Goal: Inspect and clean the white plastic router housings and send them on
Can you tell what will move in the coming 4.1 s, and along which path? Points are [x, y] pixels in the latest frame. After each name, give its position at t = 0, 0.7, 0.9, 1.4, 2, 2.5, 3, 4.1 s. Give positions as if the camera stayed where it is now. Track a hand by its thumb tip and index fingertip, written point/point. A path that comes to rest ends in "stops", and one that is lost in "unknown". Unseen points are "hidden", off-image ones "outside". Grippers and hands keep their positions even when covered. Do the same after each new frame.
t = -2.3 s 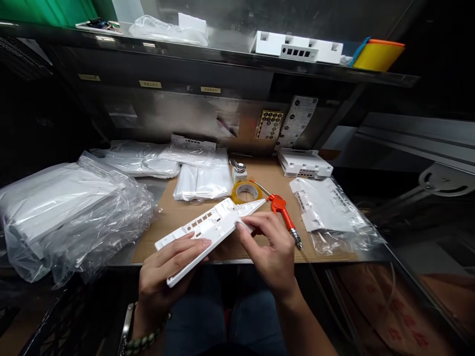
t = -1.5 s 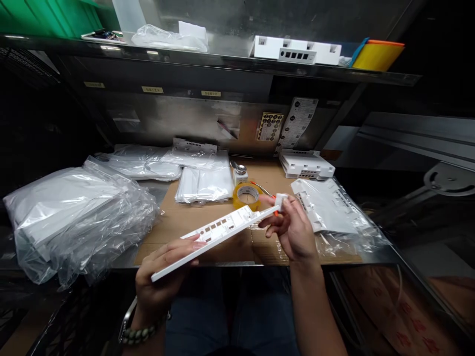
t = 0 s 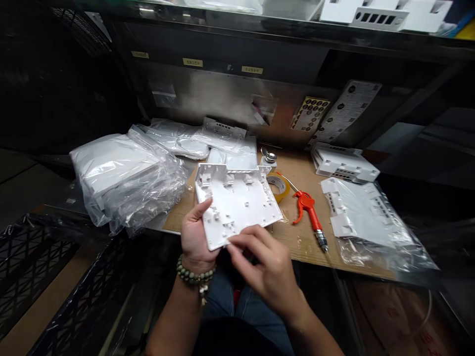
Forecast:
white plastic router housing: [237, 206] [215, 211] [210, 211] [220, 235] [246, 237] [248, 243] [224, 227] [108, 310]
orange air blow gun: [308, 208] [308, 208] [308, 208] [308, 208] [308, 208] [308, 208] [308, 208] [211, 344]
small white cleaning wipe: [229, 243] [293, 219] [286, 224] [313, 184] [289, 181] [236, 180] [273, 187] [268, 186]
left hand: [210, 199]/[213, 181] [170, 210]/[178, 180] [168, 209]/[171, 186] [172, 236]/[187, 194] [217, 238]/[224, 200] [240, 234]/[240, 195] [187, 225]/[207, 197] [90, 330]/[88, 321]
right hand: [239, 245]/[234, 240] [288, 225]/[285, 221] [286, 227]/[282, 222] [304, 189]/[298, 185] [286, 191]/[283, 186] [246, 189]/[240, 183] [280, 182]/[282, 179] outside/[226, 338]

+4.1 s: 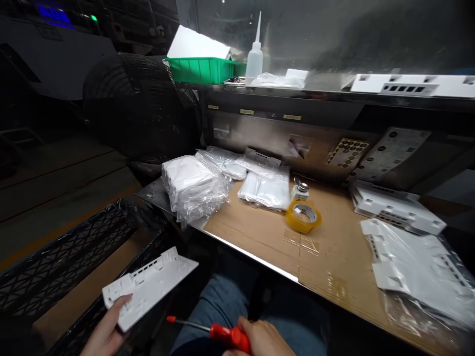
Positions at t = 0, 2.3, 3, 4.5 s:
white plastic router housing: [151, 285] [242, 260] [350, 273] [303, 235]
orange air blow gun: [232, 337] [341, 236] stops
left hand: [139, 294]/[136, 288] [229, 234]/[228, 230] [267, 197]/[267, 193] [281, 205]/[291, 194]
right hand: outside/[242, 348] [334, 247]/[324, 250] [424, 314]/[395, 295] [353, 256]/[333, 247]

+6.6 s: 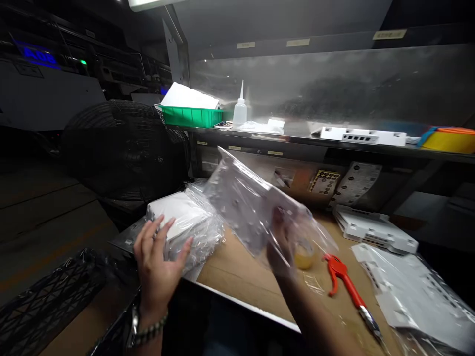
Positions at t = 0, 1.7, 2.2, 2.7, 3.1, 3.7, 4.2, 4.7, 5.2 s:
white plastic router housing: [252, 206] hidden hidden [184, 215] stops
white plastic router housing: hidden hidden outside [325, 278] [309, 285] [321, 292] [319, 289] [308, 286] [308, 288]
clear plastic bag: [263, 213] hidden hidden [188, 214] stops

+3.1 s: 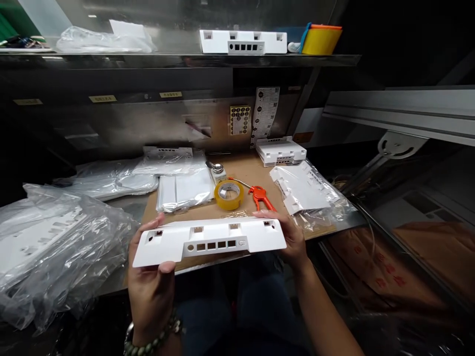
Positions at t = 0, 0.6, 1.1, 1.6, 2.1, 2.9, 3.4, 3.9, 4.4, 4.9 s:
white plastic router housing: [209, 240] [224, 238] [231, 230] [222, 233] [222, 235] [231, 235] [182, 245] [173, 254] [174, 245] [168, 227]
small white cleaning wipe: hidden hidden hidden hidden hidden hidden hidden [227, 181] [217, 167] [209, 169]
left hand: [170, 256]/[159, 222] [171, 270]/[162, 226] [170, 251]/[172, 225] [143, 250]/[161, 225] [169, 233]/[174, 221] [180, 254]/[191, 249] [140, 257]/[149, 236] [134, 266]/[143, 244] [138, 255]/[151, 233] [131, 233]/[148, 215]
right hand: [267, 228]/[262, 212] [264, 233]/[263, 219] [285, 225]/[281, 208] [284, 232]/[271, 220] [279, 235]/[270, 219] [272, 233]/[271, 224] [235, 216]/[227, 210] [224, 180]/[222, 174] [220, 166]/[219, 166] [210, 171]/[212, 172]

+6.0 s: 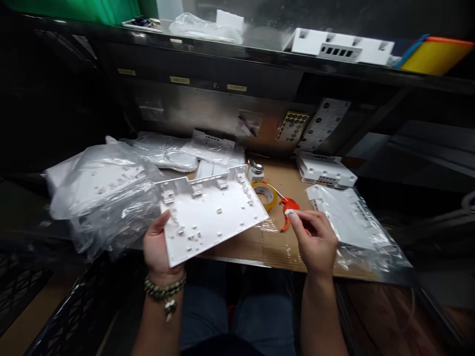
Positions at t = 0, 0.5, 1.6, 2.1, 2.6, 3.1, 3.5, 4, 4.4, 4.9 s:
white plastic router housing: [212, 215] [212, 218] [226, 228] [232, 229] [232, 223] [226, 223] [212, 232] [135, 338] [102, 346] [109, 336]
orange air blow gun: [289, 207] [289, 207] [289, 207] [289, 207] [289, 207] [294, 211] [316, 226] [263, 329] outside [227, 337]
small white cleaning wipe: [289, 213] [275, 220] [265, 189] [233, 182] hidden hidden hidden [260, 197] stops
left hand: [171, 209]/[184, 191] [166, 220]/[173, 193] [208, 231]/[196, 198] [239, 227]/[217, 190] [179, 203]/[209, 188] [169, 206]/[202, 186] [152, 219]/[186, 199] outside/[121, 339] outside outside/[90, 343]
right hand: [287, 216]/[286, 214] [276, 227]/[272, 223] [270, 194]/[266, 190] [243, 187]/[236, 180] [267, 194]/[268, 195] [300, 223]/[304, 220] [310, 244]/[310, 240] [269, 352]/[248, 337] outside outside/[234, 349]

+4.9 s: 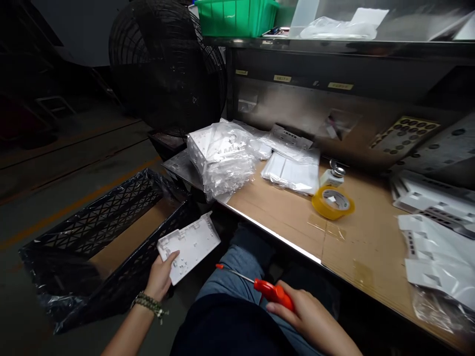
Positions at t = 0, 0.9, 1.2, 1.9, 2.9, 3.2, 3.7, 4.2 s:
white plastic router housing: [189, 247] [218, 244] [272, 219] [305, 230] [406, 261] [405, 260] [341, 211] [330, 205]
orange air blow gun: [275, 294] [409, 224] [367, 221] stops
left hand: [180, 253]/[180, 245] [193, 234]/[202, 234] [242, 199]/[252, 205] [275, 198]/[277, 196] [290, 180]/[295, 177] [297, 179]/[292, 170] [300, 181]/[296, 173] [292, 152]/[303, 154]
right hand: [267, 302]/[277, 306] [395, 218]/[383, 225] [384, 219]/[389, 216] [396, 231]/[366, 224] outside/[462, 288] outside/[463, 290] [360, 235]/[359, 222] [341, 227]/[348, 212]

